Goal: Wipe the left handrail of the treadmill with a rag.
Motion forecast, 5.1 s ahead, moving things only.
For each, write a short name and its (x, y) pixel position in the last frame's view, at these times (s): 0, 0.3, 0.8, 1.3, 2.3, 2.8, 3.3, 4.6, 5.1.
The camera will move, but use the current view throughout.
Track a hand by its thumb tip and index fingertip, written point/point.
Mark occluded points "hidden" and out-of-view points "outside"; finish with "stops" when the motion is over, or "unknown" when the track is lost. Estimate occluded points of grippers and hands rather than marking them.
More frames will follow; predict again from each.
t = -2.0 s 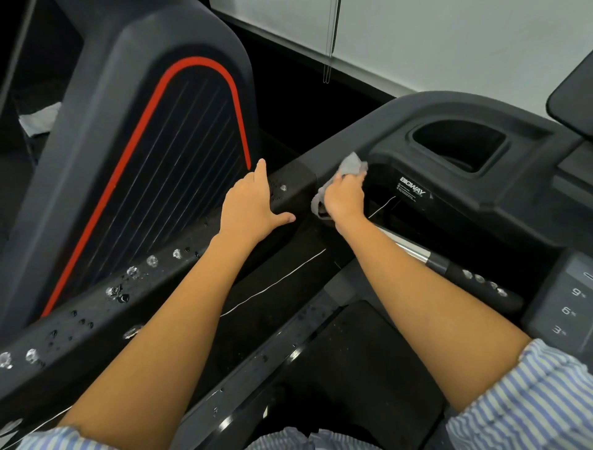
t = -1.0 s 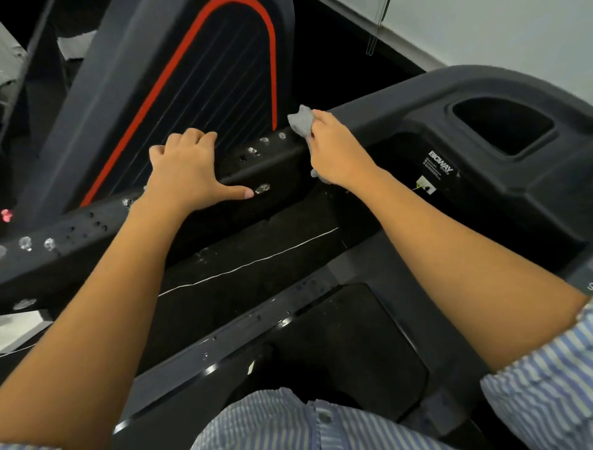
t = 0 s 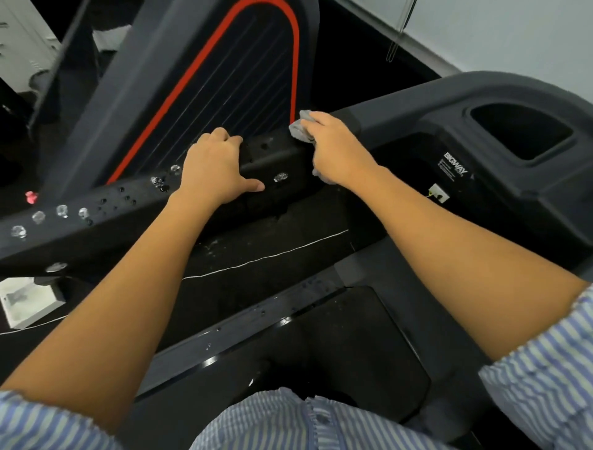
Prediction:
grey rag: (305, 133) (275, 146) (261, 153) (270, 180) (277, 205) (280, 165) (268, 169) (240, 164) (225, 171)
left hand: (263, 183)/(240, 134) (263, 182)/(240, 135) (264, 181)/(240, 140) (260, 178)/(242, 132) (274, 168)/(253, 120) (267, 189)/(279, 151) (244, 212)/(262, 162) (235, 164)/(221, 144) (223, 176)/(206, 152)
right hand: (317, 146)/(303, 121) (288, 180)/(274, 131) (279, 173)/(259, 139) (269, 222)/(273, 168) (285, 197)/(283, 181) (347, 130)/(310, 136) (294, 133)/(283, 136) (287, 142)/(286, 128) (260, 140)/(266, 130)

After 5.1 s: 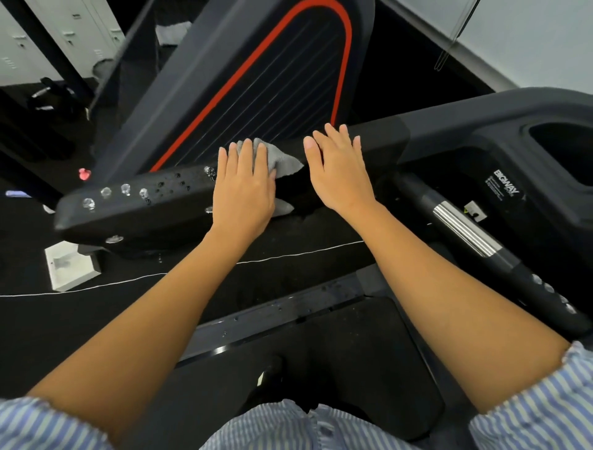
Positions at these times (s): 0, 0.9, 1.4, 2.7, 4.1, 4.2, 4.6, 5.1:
grey rag: (272, 167) (314, 182) (314, 174) (212, 181) (153, 200) (132, 204) (147, 201) (144, 191)
left hand: (271, 172)/(257, 148) (281, 219)/(312, 176) (306, 203)/(320, 151) (205, 175)/(195, 158) (144, 201)/(137, 180) (119, 205)/(110, 183) (136, 199)/(129, 179) (133, 186)/(131, 176)
right hand: (310, 141)/(314, 131) (357, 114)/(351, 114) (348, 121)/(349, 116) (266, 158)/(277, 131) (205, 186)/(207, 158) (209, 185)/(207, 156) (205, 184)/(205, 155) (202, 184)/(204, 155)

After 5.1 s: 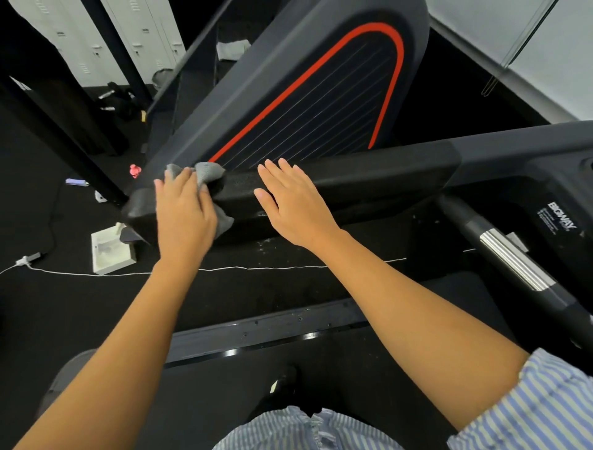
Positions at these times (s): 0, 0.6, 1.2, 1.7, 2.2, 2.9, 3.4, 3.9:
grey rag: (206, 190) (220, 188) (150, 203) (231, 203) (280, 209) (168, 211) (206, 246) (215, 214)
left hand: (198, 185)/(195, 176) (218, 185)/(213, 171) (144, 205)/(125, 188) (246, 214)/(220, 190) (259, 224)/(286, 198) (168, 214)/(133, 203) (182, 231)/(178, 248) (196, 213)/(207, 209)
right hand: (258, 189)/(261, 162) (259, 186)/(262, 162) (259, 186)/(262, 163) (267, 173)/(262, 163) (289, 145)/(269, 152) (284, 153)/(268, 157) (273, 160)/(266, 163) (274, 161)/(267, 158)

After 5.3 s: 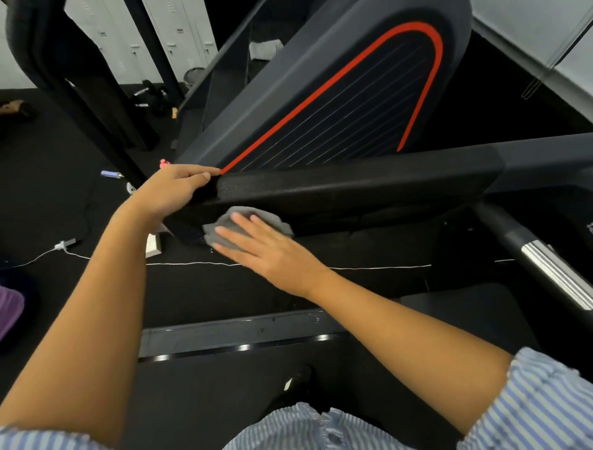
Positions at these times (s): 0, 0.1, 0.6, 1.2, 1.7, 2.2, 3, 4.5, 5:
grey rag: (245, 225) (218, 223) (262, 221) (370, 207) (476, 226) outside outside outside outside
left hand: (210, 176)/(229, 174) (210, 176)/(226, 175) (209, 174)/(223, 169) (251, 168)/(255, 158) (475, 276)/(501, 210) outside outside outside outside
right hand: (256, 252)/(223, 240) (225, 249)/(194, 238) (273, 240)/(235, 226) (378, 236)/(362, 195) (489, 224)/(476, 211) outside/(577, 316) outside outside outside

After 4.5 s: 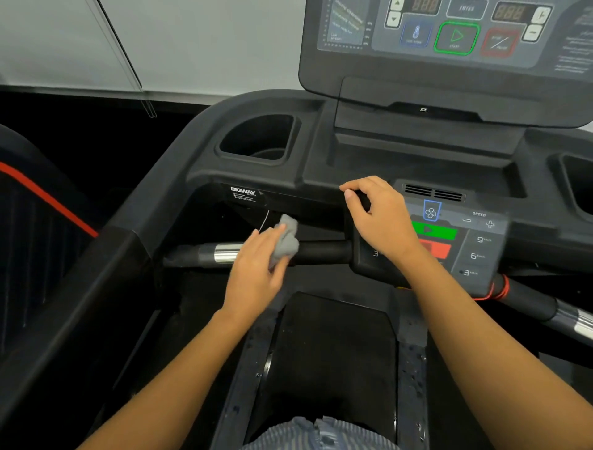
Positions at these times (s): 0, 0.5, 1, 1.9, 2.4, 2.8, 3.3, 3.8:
grey rag: (285, 241) (343, 249) (201, 251) (195, 251) (251, 237) (248, 253) (233, 244) (241, 258)
left hand: (286, 255)/(281, 224) (332, 269)/(340, 231) (193, 282)/(189, 240) (204, 274)/(184, 236) (265, 257)/(245, 210) (232, 233)/(219, 215) (220, 229)/(209, 215) (244, 262)/(241, 231)
right hand: (348, 191)/(341, 188) (344, 194)/(338, 189) (291, 204)/(283, 200) (307, 208)/(297, 205) (248, 233)/(248, 224) (249, 236)/(247, 220) (239, 232)/(240, 223) (242, 246)/(244, 231)

